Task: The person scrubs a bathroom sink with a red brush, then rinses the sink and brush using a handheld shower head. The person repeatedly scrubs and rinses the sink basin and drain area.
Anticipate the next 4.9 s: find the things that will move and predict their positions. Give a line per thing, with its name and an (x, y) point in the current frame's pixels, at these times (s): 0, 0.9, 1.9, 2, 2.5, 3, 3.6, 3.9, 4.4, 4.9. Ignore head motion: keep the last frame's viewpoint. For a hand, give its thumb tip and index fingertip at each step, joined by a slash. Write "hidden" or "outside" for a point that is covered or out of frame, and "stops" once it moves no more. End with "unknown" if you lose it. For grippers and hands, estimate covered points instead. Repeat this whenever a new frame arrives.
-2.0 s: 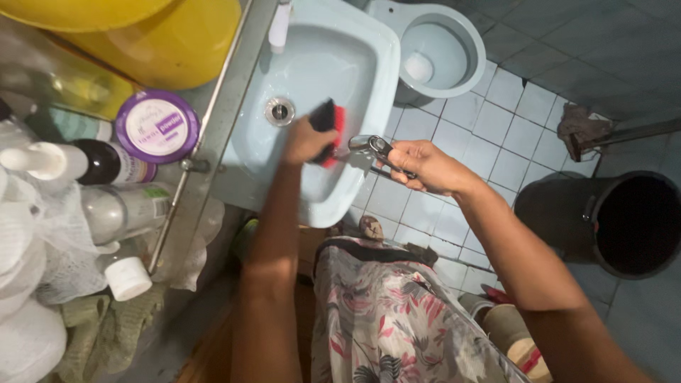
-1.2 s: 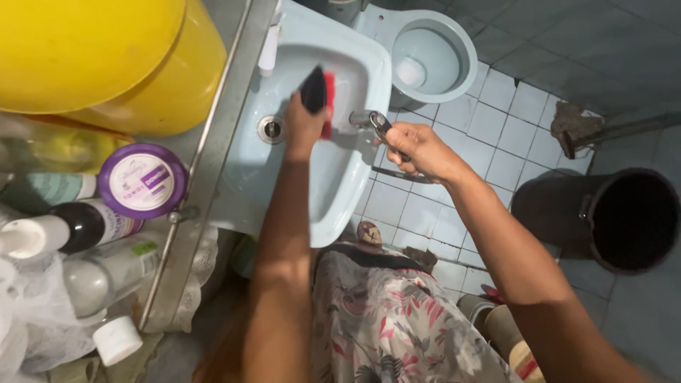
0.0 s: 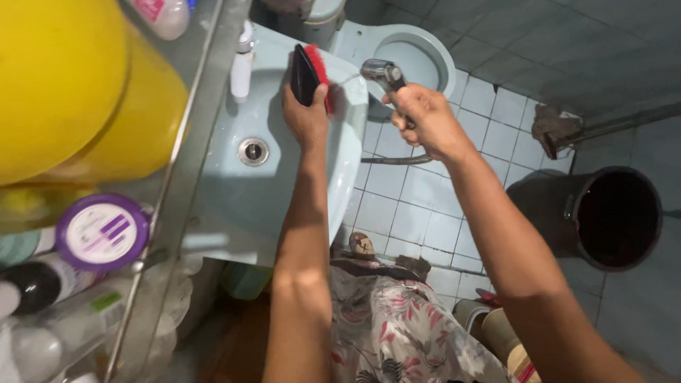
red scrub brush with black handle: (310, 77) (249, 28) (334, 61) (342, 73) (335, 130) (309, 217) (205, 206) (210, 214) (212, 217) (268, 233)
chrome handheld shower sprayer: (392, 81) (390, 96) (381, 74) (382, 82) (363, 126) (296, 209) (229, 250) (233, 255) (268, 239) (299, 219)
left hand: (324, 88)/(298, 78) (280, 60)/(249, 40) (340, 88)/(323, 58) (340, 91)/(331, 64) (333, 142)/(329, 119) (313, 234)/(308, 210) (210, 221)/(189, 208) (204, 223)/(202, 225) (220, 234)/(193, 215) (286, 245)/(249, 233)
right hand: (399, 92)/(387, 104) (396, 102)/(385, 116) (392, 84)/(382, 101) (393, 90)/(383, 107) (375, 136)/(367, 150) (312, 217)/(306, 225) (247, 257)/(257, 261) (250, 261)/(260, 264) (284, 246)/(290, 248) (313, 226)/(315, 230)

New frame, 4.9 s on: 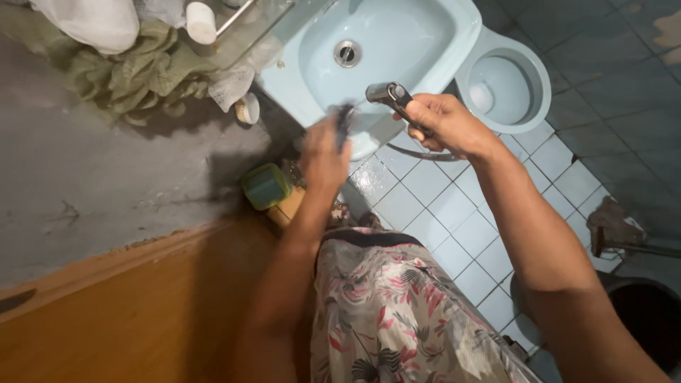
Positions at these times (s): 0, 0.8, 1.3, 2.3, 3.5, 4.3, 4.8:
red scrub brush with black handle: (344, 122) (295, 65) hidden hidden (323, 23) hidden hidden
chrome handheld shower sprayer: (396, 96) (329, 65) (330, 32) outside outside outside (349, 4)
left hand: (350, 143)/(331, 113) (292, 91)/(281, 68) (310, 48)/(307, 35) (345, 21)/(345, 13) (317, 40)/(319, 10) (352, 18)/(342, 11) (308, 58)/(296, 44)
right hand: (407, 103)/(398, 118) (342, 70)/(335, 93) (338, 38)/(330, 63) outside/(392, 9) (411, 11)/(393, 29) outside outside/(361, 9)

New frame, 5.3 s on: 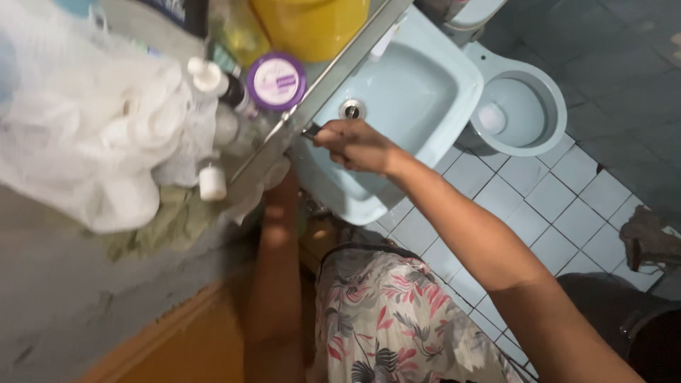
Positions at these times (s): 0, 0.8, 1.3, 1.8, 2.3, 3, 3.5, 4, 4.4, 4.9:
red scrub brush with black handle: hidden (282, 160) (318, 199) (331, 209) (348, 206) (433, 163) (393, 180) (394, 158) (420, 121) (404, 28)
chrome handheld shower sprayer: (311, 131) (290, 150) (331, 181) (374, 195) (411, 174) (469, 165) (490, 154) (500, 146) (503, 141) (502, 122)
left hand: (295, 149)/(276, 139) (288, 154)/(271, 155) (333, 205)/(304, 197) (335, 213)/(312, 219) (366, 215)/(333, 207) (430, 178)/(429, 156) (415, 187)/(414, 170) (425, 167)/(421, 159) (457, 122)/(449, 116) (396, 55)/(393, 20)
right hand: (320, 137)/(318, 152) (299, 157)/(304, 171) (343, 186)/(345, 198) (385, 201)/(385, 211) (424, 185)/(417, 193) (482, 175)/(468, 186) (501, 165)/(486, 173) (510, 156)/(492, 166) (510, 153)/(493, 164) (507, 134)/(488, 144)

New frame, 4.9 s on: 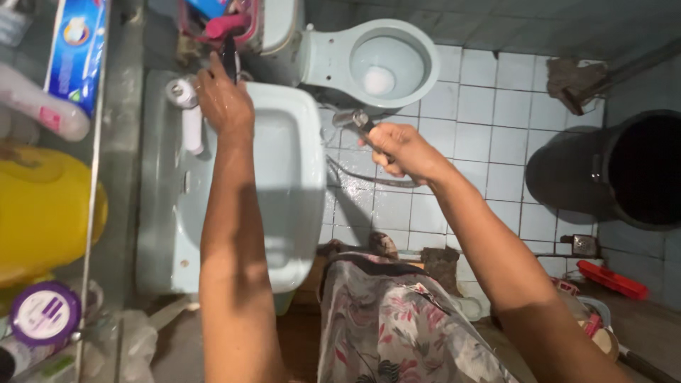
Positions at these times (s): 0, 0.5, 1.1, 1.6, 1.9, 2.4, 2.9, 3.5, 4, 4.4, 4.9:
red scrub brush with black handle: (229, 60) (259, 70) (306, 59) (219, 66) (227, 77) (223, 119) (211, 131) (198, 145) (235, 130) (263, 138) (262, 167)
chrome handheld shower sprayer: (361, 122) (313, 93) (327, 92) (331, 95) (323, 99) (229, 100) (184, 84) (224, 98) (248, 138) (281, 169) (287, 182)
left hand: (241, 88)/(212, 60) (274, 86)/(239, 61) (308, 88)/(283, 54) (229, 87)/(202, 71) (240, 95)/(215, 72) (239, 137)/(207, 116) (176, 134)/(145, 128) (203, 149)/(171, 148) (250, 125)/(234, 132) (264, 132)/(248, 137) (263, 161)/(244, 168)
right hand: (369, 133)/(363, 147) (323, 102)/(317, 120) (334, 101)/(327, 117) (337, 104)/(333, 121) (333, 105)/(328, 121) (243, 109)/(246, 125) (191, 84)/(201, 109) (234, 102)/(239, 122) (262, 145)/(274, 157) (291, 179)/(297, 172) (297, 194)/(303, 189)

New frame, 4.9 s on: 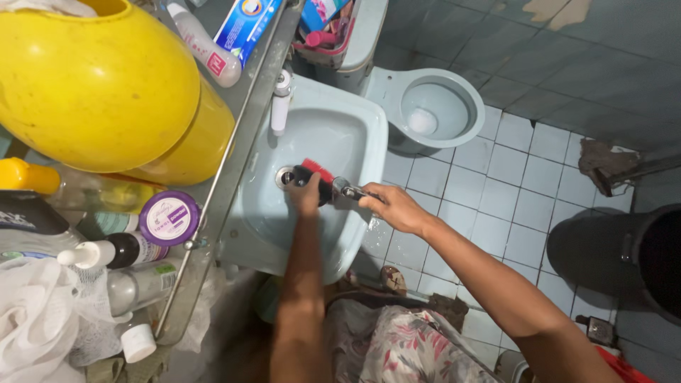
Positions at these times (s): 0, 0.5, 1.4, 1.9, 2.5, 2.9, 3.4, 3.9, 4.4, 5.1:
red scrub brush with black handle: (314, 180) (336, 153) (332, 151) (311, 179) (303, 157) (318, 180) (308, 173) (328, 192) (342, 183) (293, 213)
chrome handheld shower sprayer: (351, 191) (353, 192) (349, 199) (358, 166) (345, 173) (333, 181) (353, 172) (335, 218) (363, 206) (358, 221)
left hand: (317, 174)/(297, 178) (342, 152)/(323, 148) (343, 165)/(325, 146) (319, 190)/(303, 177) (312, 171)/(296, 155) (319, 191)/(310, 180) (323, 180)/(308, 175) (336, 206)/(324, 184) (356, 200)/(332, 184) (290, 223)/(284, 217)
right hand: (359, 203)/(362, 201) (363, 204)/(364, 199) (358, 211)/(360, 200) (369, 180)/(369, 177) (348, 182)/(354, 177) (345, 190)/(348, 193) (365, 182)/(362, 189) (350, 223)/(349, 229) (375, 214)/(371, 224) (372, 228)/(378, 238)

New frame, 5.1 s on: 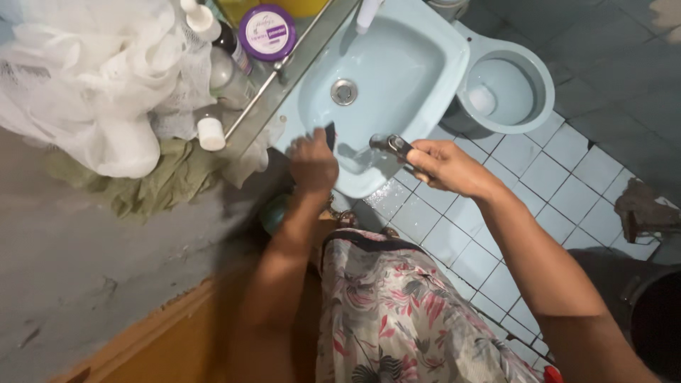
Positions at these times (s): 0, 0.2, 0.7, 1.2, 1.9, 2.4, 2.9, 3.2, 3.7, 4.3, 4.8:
red scrub brush with black handle: (330, 136) (341, 115) (337, 101) (332, 99) (332, 99) (332, 99) (332, 99) (332, 99) (332, 99) (332, 99) (339, 107)
chrome handheld shower sprayer: (396, 146) (407, 136) (421, 100) (347, 115) (393, 101) (453, 9) outside hidden hidden hidden hidden
left hand: (326, 144)/(321, 138) (341, 130)/(331, 118) (349, 103)/(341, 98) (366, 118)/(366, 117) (412, 105)/(402, 104) (484, 21)/(460, 19) outside (380, 31)/(373, 27) outside (373, 0)/(363, 1) (341, 118)/(329, 127)
right hand: (408, 153)/(410, 169) (417, 145)/(410, 157) (428, 113)/(416, 122) (370, 129)/(358, 115) outside (444, 12)/outside outside outside outside (366, 46)/(361, 57) (334, 63)/(338, 75)

